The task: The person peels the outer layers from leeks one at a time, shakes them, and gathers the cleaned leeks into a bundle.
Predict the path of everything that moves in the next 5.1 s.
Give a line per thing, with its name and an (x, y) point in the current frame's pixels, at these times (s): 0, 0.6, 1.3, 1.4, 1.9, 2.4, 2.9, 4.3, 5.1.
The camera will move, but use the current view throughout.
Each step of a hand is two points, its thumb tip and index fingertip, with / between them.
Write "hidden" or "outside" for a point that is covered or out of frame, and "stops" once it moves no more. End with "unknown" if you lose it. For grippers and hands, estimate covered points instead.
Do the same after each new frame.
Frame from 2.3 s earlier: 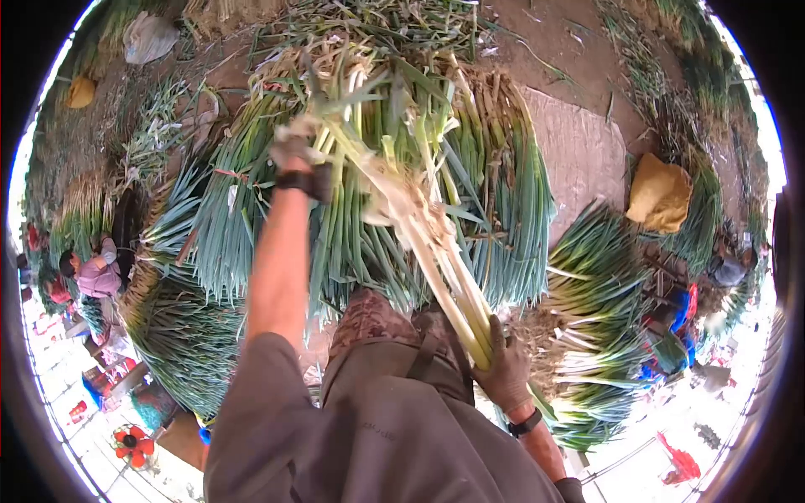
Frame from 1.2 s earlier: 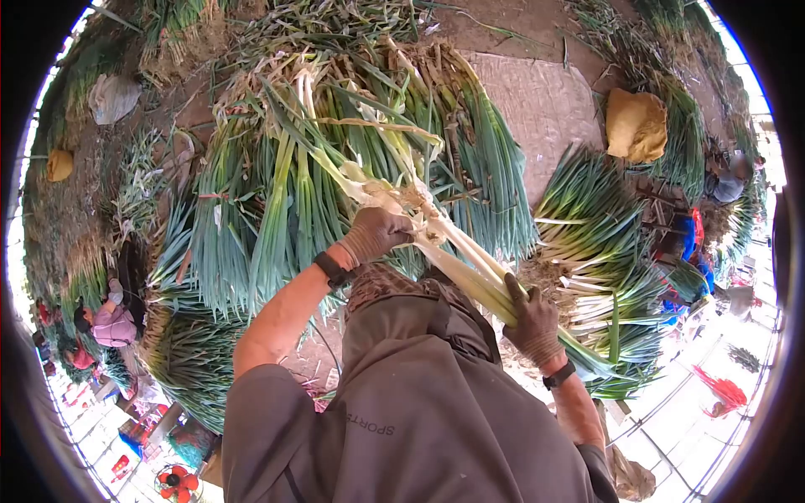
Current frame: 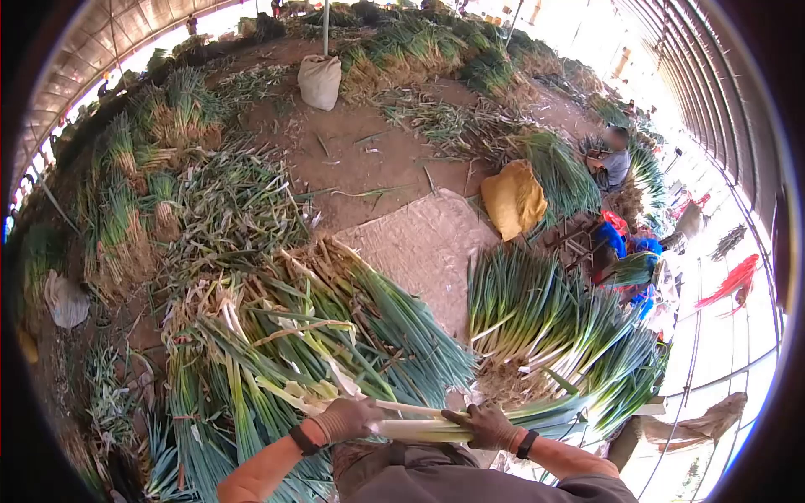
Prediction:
bunch of leeks: (447, 425) (457, 409) (447, 389) (452, 384) (422, 391) (452, 398) (438, 387) (526, 349) (466, 387)
left hand: (373, 432)/(381, 417) (380, 425)/(390, 424) (176, 309)/(177, 300) (184, 311)/(183, 299) (362, 354)/(334, 338) (265, 324)/(262, 323) (354, 352)/(359, 335) (339, 387)/(343, 387) (382, 304)/(376, 303)
right hand: (462, 441)/(444, 412) (471, 421)/(447, 395) (478, 422)/(466, 383) (477, 419)/(469, 378) (461, 427)/(452, 387) (474, 444)/(471, 400) (473, 438)/(467, 392) (519, 406)/(522, 369) (480, 441)/(479, 402)

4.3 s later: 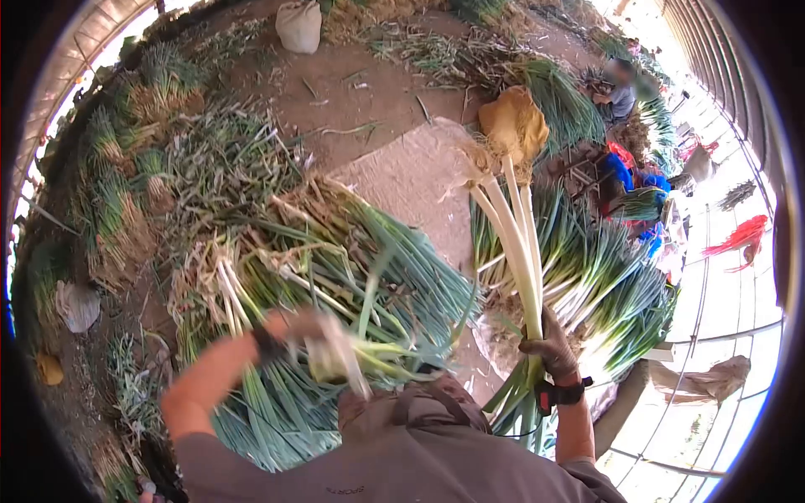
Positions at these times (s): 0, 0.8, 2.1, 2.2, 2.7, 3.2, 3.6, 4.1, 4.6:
bunch of leeks: (528, 283) (463, 325) (297, 315) (304, 314) (317, 302) (337, 311) (366, 315) (385, 321) (568, 242)
left hand: (329, 332)/(335, 331) (366, 238)/(361, 237) (331, 344)/(337, 348) (338, 351)/(345, 353) (351, 332)/(352, 350) (309, 291)/(315, 300) (262, 281)/(267, 281) (341, 311)/(363, 310) (560, 214)/(556, 215)
right hand: (521, 348)/(525, 305) (479, 387)/(479, 342) (333, 354)/(333, 348) (326, 359)/(332, 363) (344, 335)/(344, 347) (381, 366)/(385, 364) (417, 372)/(410, 375) (428, 388)/(435, 374) (548, 329)/(564, 318)

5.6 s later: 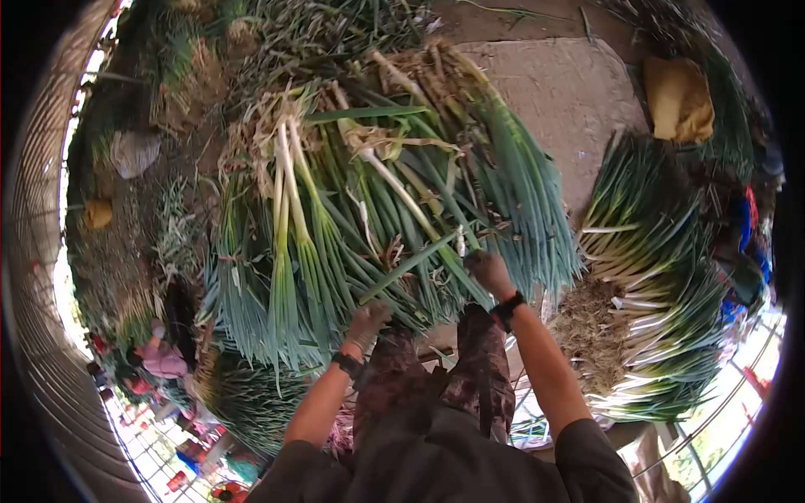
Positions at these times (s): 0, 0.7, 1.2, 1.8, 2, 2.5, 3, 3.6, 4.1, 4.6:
single leek: (430, 229) (406, 189) (362, 211) (381, 256) (391, 262) (439, 267) (297, 207) (293, 240) (305, 181) hidden
bunch of leeks: (299, 233) (299, 233) (299, 233) (299, 233) (299, 233) (299, 233) (299, 233) (299, 233) (286, 213) (284, 197)
left hand: (386, 306)/(386, 304) (347, 317)/(349, 310) (324, 225)/(338, 216) (351, 163)/(357, 166) (340, 157)/(346, 160) (370, 211)/(339, 167) (260, 260)/(251, 260) (252, 251)/(238, 241) (291, 235)/(274, 228) (292, 223)/(283, 215)
right hand: (465, 263)/(470, 263) (415, 201)/(424, 197) (375, 233)/(388, 235) (395, 292)/(411, 292) (404, 310)/(420, 315) (454, 309)/(469, 307) (568, 195)/(571, 179) (329, 247)/(338, 239) (301, 198)/(316, 196) (258, 199)/(282, 182)

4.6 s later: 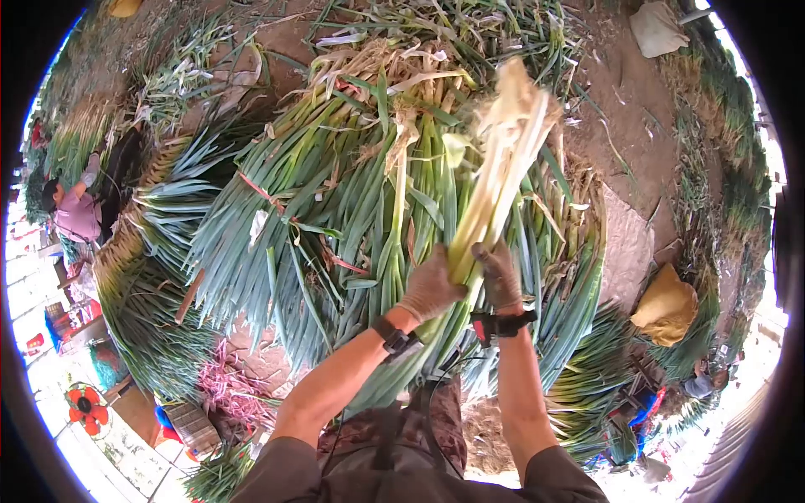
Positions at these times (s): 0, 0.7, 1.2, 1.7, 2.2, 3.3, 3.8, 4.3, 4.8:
bunch of leeks: (472, 245) (566, 388) (522, 461) (523, 481) (511, 475) (512, 479) outside outside (500, 493)
left hand: (465, 285)/(447, 256) (567, 452)/(570, 420) (549, 446)/(547, 405) (578, 428)/(577, 407) (531, 221)/(538, 235) (559, 274)/(558, 262) (460, 380)/(459, 362) (617, 411)/(657, 364) (615, 115)/(595, 122)
right hand: (477, 246)/(477, 223) (547, 451)/(579, 383) (479, 500)/(509, 465) outside/(500, 483) outside outside outside outside outside

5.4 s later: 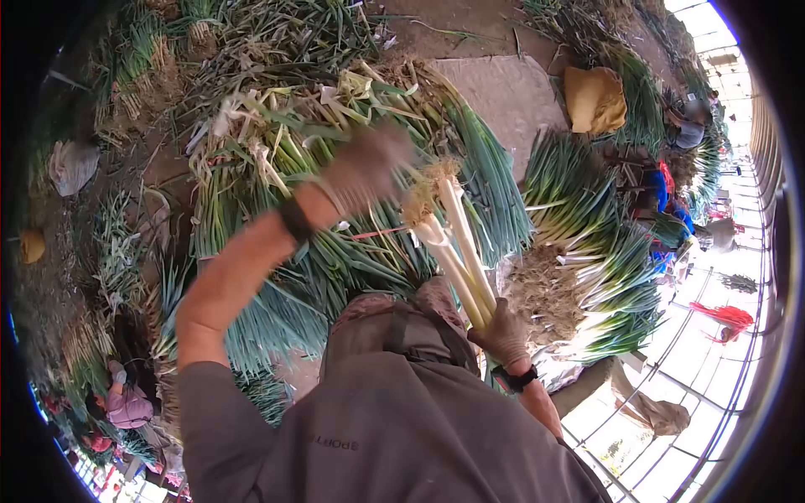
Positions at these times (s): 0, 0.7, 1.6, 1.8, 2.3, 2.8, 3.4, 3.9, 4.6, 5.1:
bunch of leeks: (472, 287) (442, 305) (471, 284) (465, 281) (468, 285) (409, 140) (406, 178) (441, 201) (513, 243) (519, 250)
single leek: (297, 206) (297, 206) (297, 206) (297, 206) (299, 200) (367, 184) hidden hidden hidden hidden
left hand: (403, 177)/(401, 151) (326, 155)/(332, 124) (328, 240)/(336, 206) (318, 218)/(310, 199) (301, 198)/(291, 198) (365, 190)/(362, 178) (428, 236)/(423, 220) (369, 198)/(337, 178) (153, 48)/(152, 46) (312, 76)/(301, 51)
right hand: (472, 330)/(496, 307) (459, 340)/(479, 311) (476, 329)/(496, 300) (469, 330)/(491, 301) (470, 340)/(492, 305) (406, 207)/(409, 164) (393, 240)/(401, 194) (437, 259)/(433, 220) (512, 294)/(499, 270) (508, 309)/(503, 282)

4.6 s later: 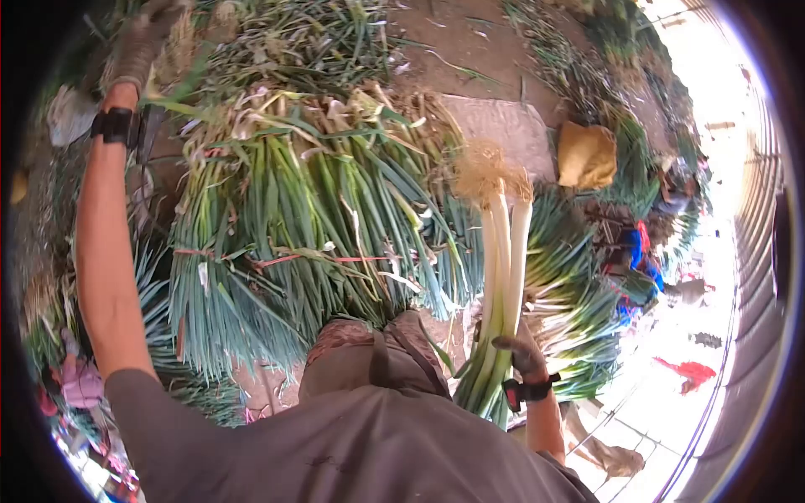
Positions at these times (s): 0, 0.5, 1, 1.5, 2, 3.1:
bunch of leeks: (503, 296) (504, 301) (400, 312) (352, 284) (308, 246) (353, 256)
left hand: (193, 18)/(190, 15) (342, 96)/(337, 67) (362, 304)/(395, 277) (316, 356)/(324, 331) (316, 288)/(321, 281) (341, 290)/(347, 284)
right hand: (498, 342)/(485, 317) (488, 354)/(485, 328) (412, 348)/(423, 316) (363, 290)/(335, 278) (333, 262)/(332, 262) (354, 311)/(354, 278)

